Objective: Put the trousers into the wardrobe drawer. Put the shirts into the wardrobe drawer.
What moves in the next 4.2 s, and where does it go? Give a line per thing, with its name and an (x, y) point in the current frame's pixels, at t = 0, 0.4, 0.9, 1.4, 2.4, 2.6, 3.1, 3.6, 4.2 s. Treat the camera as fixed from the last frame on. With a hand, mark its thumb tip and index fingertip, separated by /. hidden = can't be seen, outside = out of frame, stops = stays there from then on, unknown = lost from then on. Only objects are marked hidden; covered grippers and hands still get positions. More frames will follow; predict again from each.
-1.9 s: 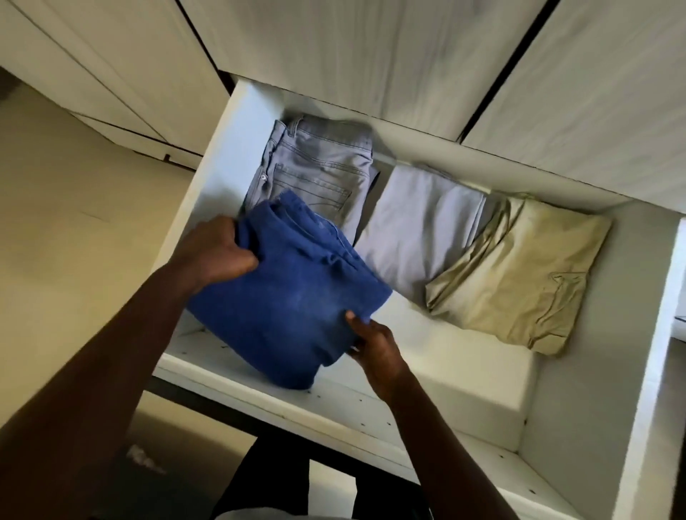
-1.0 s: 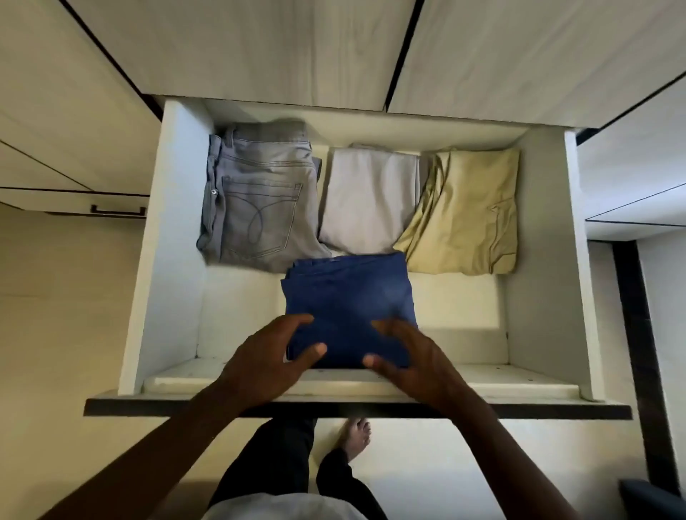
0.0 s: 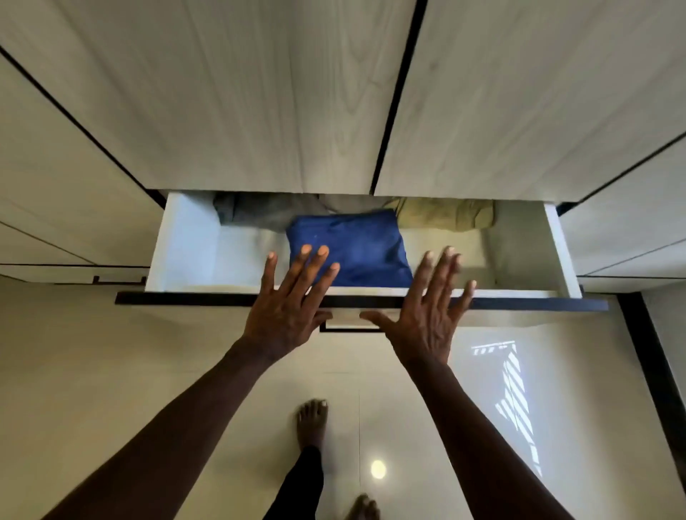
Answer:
wardrobe drawer with black handle: (361, 261) (353, 223) stops
wardrobe drawer with black handle: hidden (352, 251) (352, 251) (352, 262) (352, 350) (351, 354) (557, 444) stops
left hand: (326, 307)/(325, 258) (293, 213)/(319, 186) (327, 305)/(337, 268) (360, 300)/(351, 270) (358, 473)/(347, 437) (347, 473)/(344, 437) outside outside outside
right hand: (362, 309)/(431, 256) (361, 208)/(457, 205) (392, 234)/(440, 225) (389, 236)/(435, 227) (379, 456)/(393, 434) (385, 474)/(398, 438) outside outside unknown

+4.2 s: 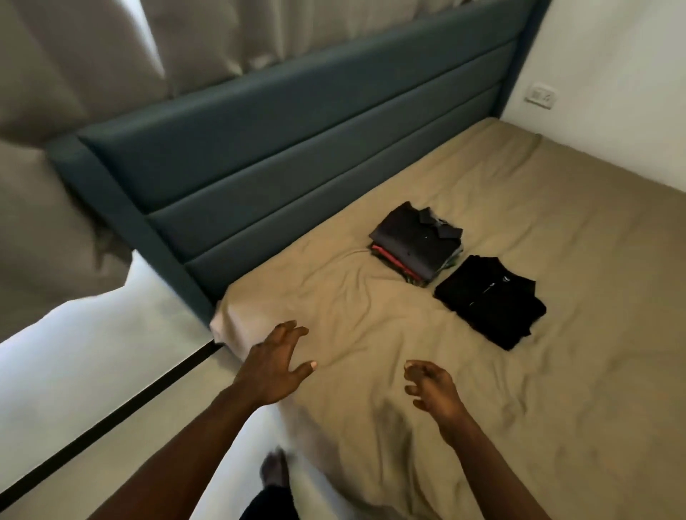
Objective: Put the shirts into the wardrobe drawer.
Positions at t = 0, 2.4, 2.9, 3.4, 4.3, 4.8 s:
dark grey button-up shirt: (418, 236) hidden hidden hidden outside outside

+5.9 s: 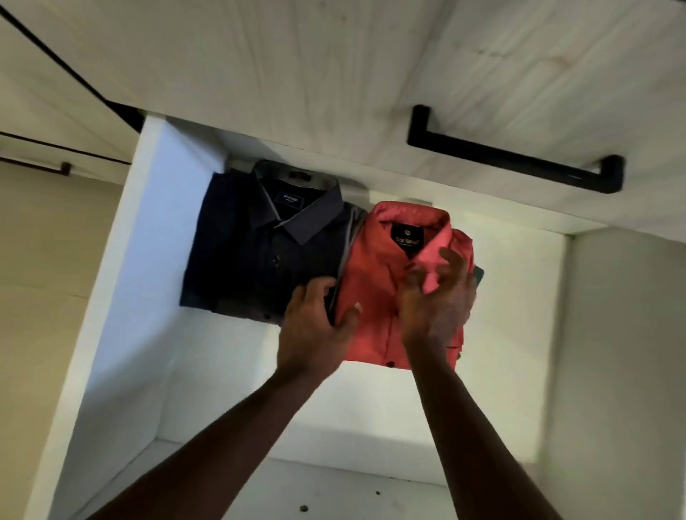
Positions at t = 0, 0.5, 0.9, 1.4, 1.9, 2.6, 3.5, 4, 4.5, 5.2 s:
wardrobe drawer with black handle: (370, 348) (370, 348) (370, 348) (370, 348) (370, 348) (374, 374) (405, 263) (416, 207) stops
wardrobe drawer with black handle: hidden hidden hidden hidden hidden hidden hidden (402, 251) (402, 251) (389, 244)
red button-up shirt: (399, 284) (433, 297) (491, 300) (533, 313) (525, 296) (525, 296) (525, 296) hidden hidden hidden
left hand: (357, 307)/(334, 283) (407, 316)/(367, 319) (512, 351)/(497, 323) (497, 353)/(481, 330) (422, 347)/(432, 295) outside (370, 375)/(327, 319) (420, 244)/(364, 169) (392, 317)/(381, 265) (369, 271)/(371, 241)
right hand: (420, 270)/(445, 251) (433, 309)/(436, 289) (503, 321)/(474, 323) (559, 342)/(574, 327) (483, 331)/(509, 299) outside (445, 344)/(518, 287) (477, 228)/(528, 225) (457, 335)/(496, 289) (433, 279)/(460, 230)

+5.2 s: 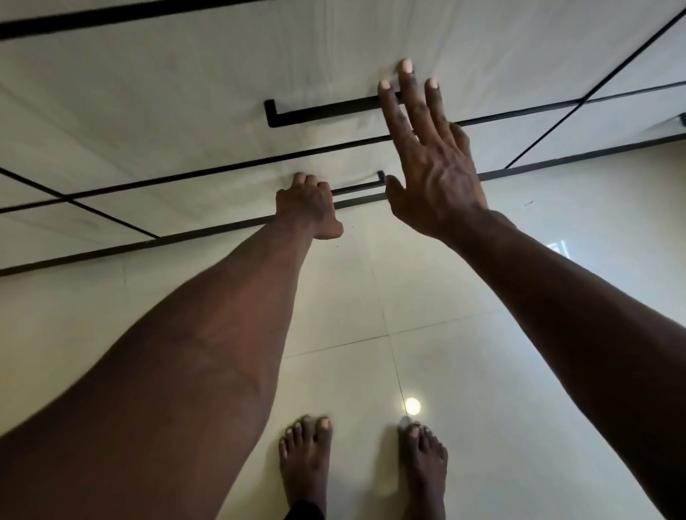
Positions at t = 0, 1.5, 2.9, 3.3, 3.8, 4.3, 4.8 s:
wardrobe drawer with black handle: (338, 180) (358, 305) stops

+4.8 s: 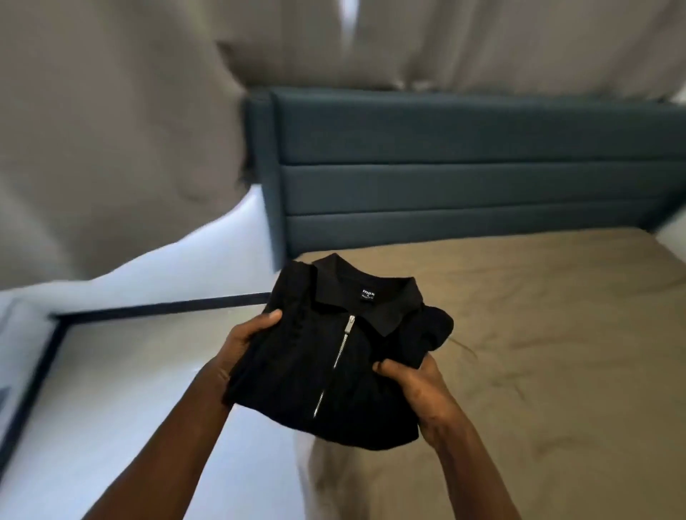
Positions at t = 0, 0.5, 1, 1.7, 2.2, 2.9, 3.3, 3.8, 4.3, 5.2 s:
black zip polo shirt: (338, 354) outside hidden outside outside outside outside outside outside hidden
left hand: (294, 324)/(308, 322) outside unknown
right hand: (370, 369)/(379, 349) outside unknown

